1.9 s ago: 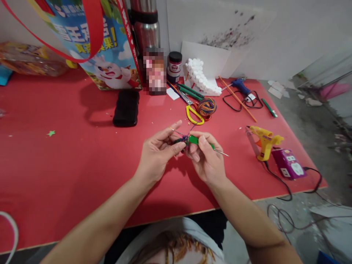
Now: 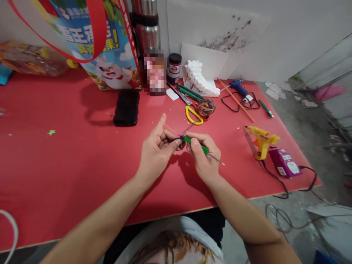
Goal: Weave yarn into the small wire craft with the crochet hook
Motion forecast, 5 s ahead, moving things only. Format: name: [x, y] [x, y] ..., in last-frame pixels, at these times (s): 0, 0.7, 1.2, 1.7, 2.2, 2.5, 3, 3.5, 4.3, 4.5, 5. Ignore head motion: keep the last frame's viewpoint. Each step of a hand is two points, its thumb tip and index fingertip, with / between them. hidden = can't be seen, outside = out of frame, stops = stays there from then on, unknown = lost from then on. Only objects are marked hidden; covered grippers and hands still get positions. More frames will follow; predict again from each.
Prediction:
green-handled crochet hook: [196, 144] [198, 144] [208, 148] [211, 147] [208, 147] [202, 156] [188, 165] [199, 153] [204, 150] [207, 148] [208, 149]
small multicolored yarn and wire craft: [180, 141] [180, 143] [181, 160] [179, 155] [177, 150] [175, 145] [171, 142] [175, 144] [173, 148] [175, 150] [185, 154]
left hand: [183, 140]/[166, 112] [185, 143]/[175, 115] [185, 162]/[191, 129] [182, 157]/[184, 125] [180, 152]/[178, 123] [180, 145]/[176, 126] [175, 143]/[172, 114] [177, 145]/[175, 120] [174, 149]/[184, 127] [176, 151]/[187, 130] [189, 150]/[190, 127]
right hand: [193, 140]/[187, 135] [197, 141]/[189, 136] [205, 143]/[198, 148] [204, 140]/[198, 145] [199, 142]/[194, 147] [189, 153]/[182, 148] [180, 154]/[174, 148] [192, 148]/[184, 149] [195, 145]/[190, 150] [199, 142]/[195, 146] [204, 143]/[195, 146]

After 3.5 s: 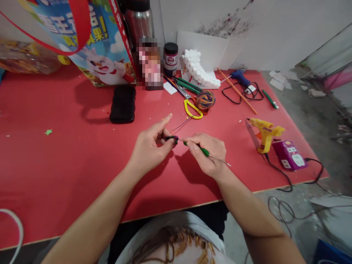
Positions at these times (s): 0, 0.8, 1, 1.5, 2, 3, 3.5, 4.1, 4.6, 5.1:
green-handled crochet hook: [198, 148] [202, 145] [206, 142] [207, 144] [196, 138] [196, 138] [197, 148] [199, 147] [205, 148] [206, 146]
small multicolored yarn and wire craft: [173, 140] [171, 144] [173, 146] [183, 149] [176, 142] [178, 139] [176, 141] [171, 137] [168, 141] [169, 149]
left hand: [175, 141]/[173, 114] [172, 145]/[181, 121] [174, 147]/[185, 124] [186, 145]/[188, 121] [183, 141]/[179, 117] [181, 138]/[170, 109] [183, 138]/[175, 112] [174, 135]/[169, 108] [171, 139]/[173, 110] [172, 147]/[184, 119]
right hand: [190, 143]/[182, 144] [193, 140]/[188, 145] [198, 137]/[193, 141] [202, 137]/[193, 140] [193, 132]/[186, 134] [194, 132]/[186, 131] [189, 144]/[179, 139] [193, 143]/[184, 139] [197, 145]/[188, 145] [202, 144]/[195, 146]

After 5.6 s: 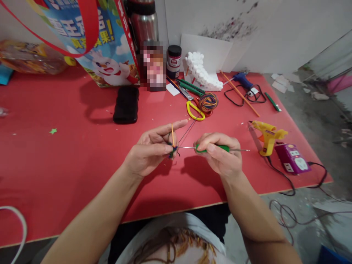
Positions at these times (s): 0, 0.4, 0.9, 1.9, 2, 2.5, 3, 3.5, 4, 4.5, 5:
green-handled crochet hook: [212, 149] [211, 147] [203, 140] [202, 144] [201, 145] [201, 146] [203, 144] [203, 145] [203, 146] [205, 147] [202, 147]
small multicolored yarn and wire craft: [173, 151] [181, 152] [183, 139] [179, 143] [179, 143] [180, 142] [182, 144] stops
left hand: [176, 148]/[187, 123] [184, 150]/[191, 123] [185, 139]/[177, 112] [183, 138]/[180, 118] [181, 137]/[176, 114] [183, 138]/[168, 111] [182, 136]/[173, 112] [181, 137]/[170, 110] [183, 141]/[169, 110] [184, 141]/[172, 111] [182, 140]/[169, 110]
right hand: [206, 147]/[200, 148] [209, 146]/[204, 150] [201, 132]/[197, 134] [198, 139]/[191, 139] [198, 141]/[190, 139] [197, 139]/[189, 139] [201, 137]/[192, 137] [199, 139]/[191, 139] [194, 143]/[188, 134] [193, 144]/[187, 138] [191, 144]/[187, 136]

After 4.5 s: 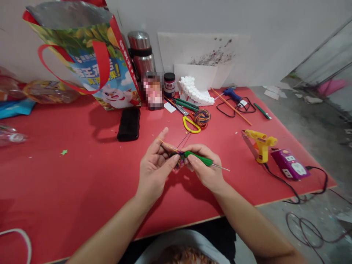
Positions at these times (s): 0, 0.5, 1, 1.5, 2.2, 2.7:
green-handled crochet hook: [199, 158] [196, 159] [197, 160] [197, 159] [197, 157] [204, 152]
left hand: [180, 155]/[168, 129] [178, 153]/[165, 128] [182, 156]/[167, 128] [183, 157]/[168, 127] [180, 153]/[172, 131] [171, 154]/[180, 141]
right hand: [188, 156]/[183, 152] [186, 156]/[182, 150] [188, 157]/[183, 152] [188, 157]/[183, 151] [191, 154]/[186, 150] [199, 148]/[194, 146]

